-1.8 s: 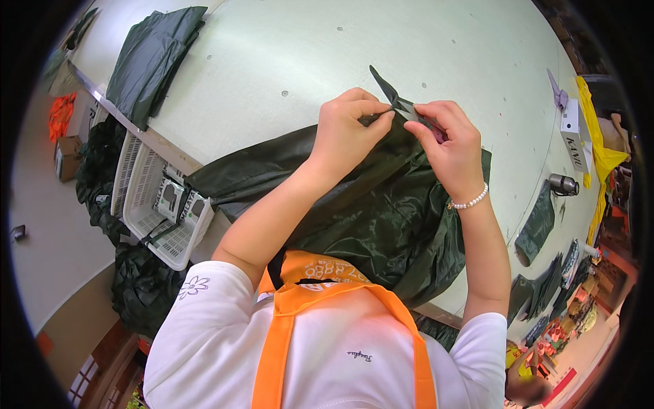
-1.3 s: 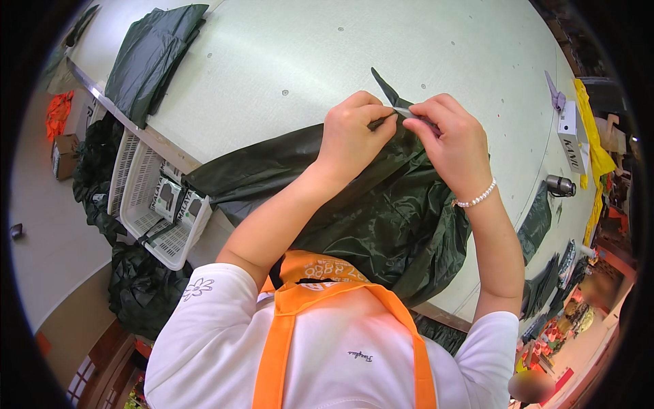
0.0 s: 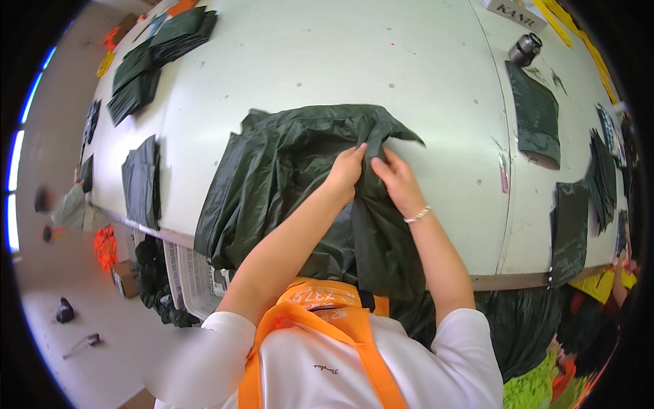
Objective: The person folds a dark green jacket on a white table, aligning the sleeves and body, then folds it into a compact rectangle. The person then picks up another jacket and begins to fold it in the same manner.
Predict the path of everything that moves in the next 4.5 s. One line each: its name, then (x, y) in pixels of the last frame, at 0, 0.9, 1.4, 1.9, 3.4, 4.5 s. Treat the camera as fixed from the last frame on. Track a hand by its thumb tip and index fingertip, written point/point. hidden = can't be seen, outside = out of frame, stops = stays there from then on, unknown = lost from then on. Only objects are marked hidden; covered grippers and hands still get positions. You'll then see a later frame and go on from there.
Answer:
dark green jacket: (307, 184) outside outside (244, 211) (276, 174) (291, 192)
pink thread snips: (504, 172) (504, 172) (504, 172) (504, 172) (504, 172) (501, 157)
left hand: (364, 143)/(371, 150) outside (224, 397)/(202, 385) unknown
right hand: (379, 161)/(375, 150) (412, 367)/(408, 359) unknown

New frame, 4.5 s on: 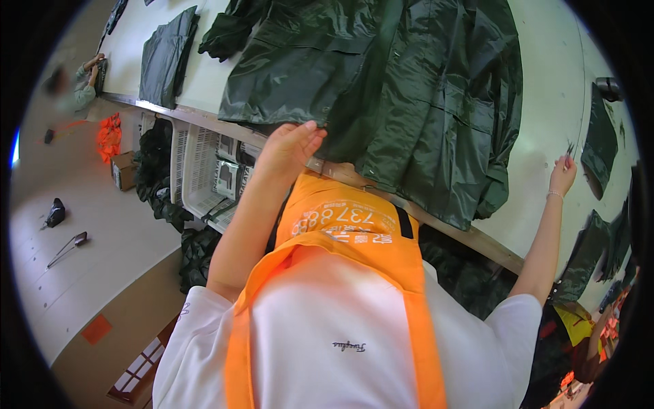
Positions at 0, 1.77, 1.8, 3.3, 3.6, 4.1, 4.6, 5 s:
dark green jacket: (383, 82) (368, 75) (371, 73) (410, 82) (421, 83) (425, 81) stops
pink thread snips: (569, 153) (400, 146) (423, 152) (508, 175) (507, 179) (512, 192) (511, 174) (499, 179)
left hand: (309, 123)/(304, 130) (305, 134)/(308, 133) (304, 135)/(305, 136) (452, 170)/(459, 186) (481, 157)/(483, 146) (489, 149)/(485, 159) (491, 175)/(485, 168) (492, 176)/(486, 171)
right hand: (560, 155)/(564, 155) (385, 148)/(399, 139) (406, 150)/(420, 141) (491, 174)/(490, 165) (488, 185)/(491, 171) (501, 181)/(509, 176) (509, 169)/(510, 170) (502, 188)/(502, 185)

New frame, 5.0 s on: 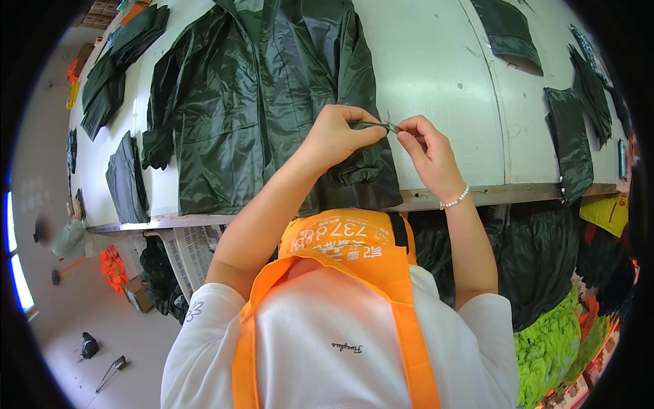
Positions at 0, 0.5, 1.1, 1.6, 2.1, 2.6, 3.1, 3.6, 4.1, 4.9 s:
dark green jacket: (271, 102) (269, 103) (266, 103) (271, 102) (265, 106) (265, 104) (264, 112) (263, 116) (265, 118) (271, 119)
pink thread snips: (401, 131) (403, 129) (394, 125) (422, 123) (391, 126) (404, 121) (416, 119) (473, 137) (467, 154) (430, 174)
left hand: (379, 133)/(376, 133) (378, 132)/(374, 132) (371, 137)/(368, 128) (365, 127)/(371, 95) (361, 119)/(360, 88) (351, 95)/(365, 71) (345, 113)/(333, 94) (344, 111)/(333, 116) (325, 139)/(311, 146) (389, 171)/(383, 169)
right hand: (399, 135)/(402, 133) (395, 133)/(405, 124) (386, 122)/(388, 116) (419, 129)/(421, 127) (386, 133)/(399, 123) (382, 137)/(383, 108) (383, 124)/(395, 133) (441, 123)/(453, 134) (439, 152)/(453, 151) (432, 180)/(431, 174)

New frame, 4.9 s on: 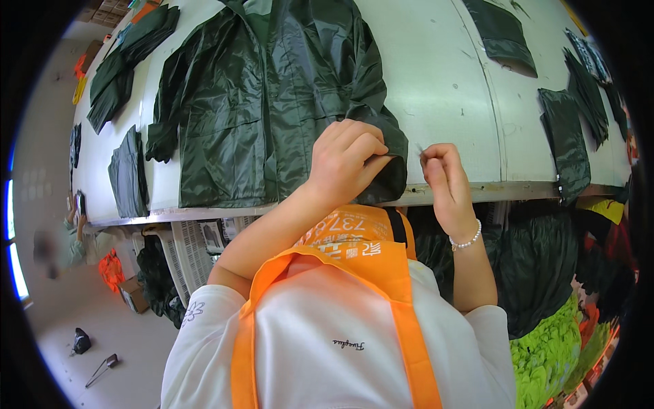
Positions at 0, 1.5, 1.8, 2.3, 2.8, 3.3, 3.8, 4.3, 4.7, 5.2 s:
dark green jacket: (274, 102) (216, 109) (171, 117) (171, 112) (180, 109) (182, 110) (180, 111) (177, 113) (187, 112) (172, 116)
pink thread snips: (424, 157) (176, 131) (165, 128) (162, 132) (173, 123) (168, 130) (166, 131) (179, 122) (184, 117) (172, 120)
left hand: (384, 155)/(378, 149) (167, 146)/(166, 147) (152, 154)/(152, 151) (158, 129)/(160, 124) (168, 132)/(173, 131) (165, 123)/(169, 124) (165, 125)/(169, 125) (151, 130)/(154, 131) (162, 181)/(166, 175) (162, 126)/(167, 123)
right hand: (426, 163)/(425, 158) (174, 138)/(173, 125) (161, 138)/(167, 139) (163, 139)/(159, 131) (169, 127)/(172, 122) (164, 135)/(170, 129) (164, 135)/(169, 129) (172, 128)/(175, 126) (178, 125)/(185, 127) (171, 126)/(168, 119)

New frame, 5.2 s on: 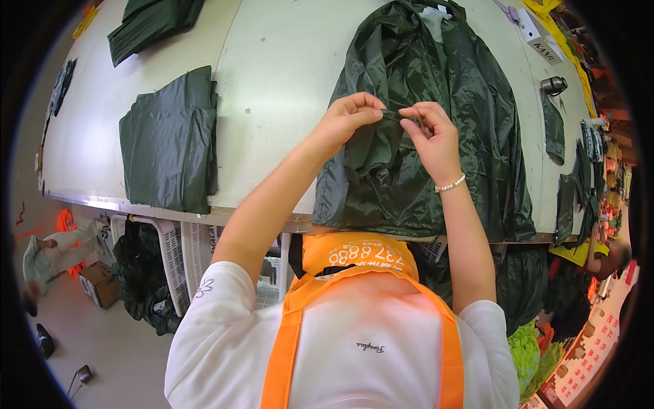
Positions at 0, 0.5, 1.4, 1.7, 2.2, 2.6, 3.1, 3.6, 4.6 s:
dark green jacket: (424, 118) (429, 115) (427, 118) (424, 121) (420, 123) (431, 126) (433, 128) (436, 132) (445, 144)
pink thread snips: (417, 121) (414, 119) (394, 124) (395, 130) (412, 114) hidden hidden hidden (457, 178)
left hand: (378, 111)/(381, 109) (376, 126)/(380, 122) (372, 112)/(369, 112) (345, 92)/(349, 98) (349, 162)/(354, 102) (426, 176)/(416, 156) (370, 142)/(363, 135) (368, 157)/(354, 162) (391, 148)/(389, 148)
right hand: (404, 124)/(405, 112) (395, 124)/(395, 125) (387, 130)/(395, 125) (379, 141)/(379, 126) (392, 127)/(389, 120) (434, 102)/(435, 103) (422, 125)/(434, 127) (445, 145)/(457, 150) (440, 178)/(450, 170)

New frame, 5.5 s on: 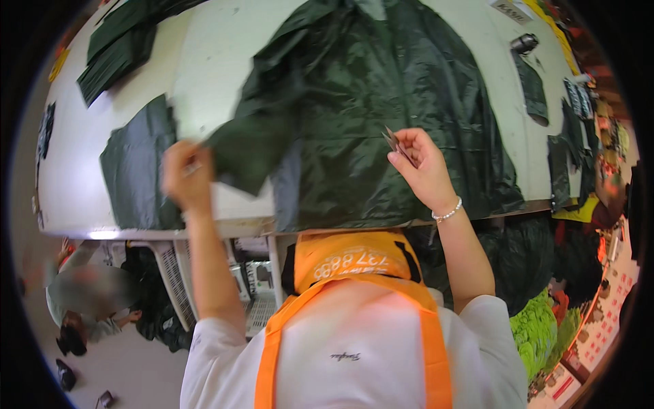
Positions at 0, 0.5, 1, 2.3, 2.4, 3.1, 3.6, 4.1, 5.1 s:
dark green jacket: (373, 118) (394, 135) (398, 146) (393, 141) (395, 142) (397, 146) (395, 147) (413, 149) (416, 149)
pink thread snips: (399, 146) (526, 155) (534, 161) stops
left hand: (199, 148)/(195, 146) (333, 221)/(335, 230) (376, 201)/(375, 197) (414, 175)/(409, 178) (415, 176)/(410, 179) (414, 177)/(410, 180) (419, 191)/(412, 194) (447, 218)/(447, 208) (452, 184)/(452, 181)
right hand: (390, 154)/(394, 142) (522, 157)/(527, 157) (498, 157)/(494, 150) (443, 204)/(443, 205) (444, 205)/(447, 203) (420, 225)/(423, 226) (432, 208)/(431, 204) (463, 188)/(460, 179) (458, 183)/(457, 184)

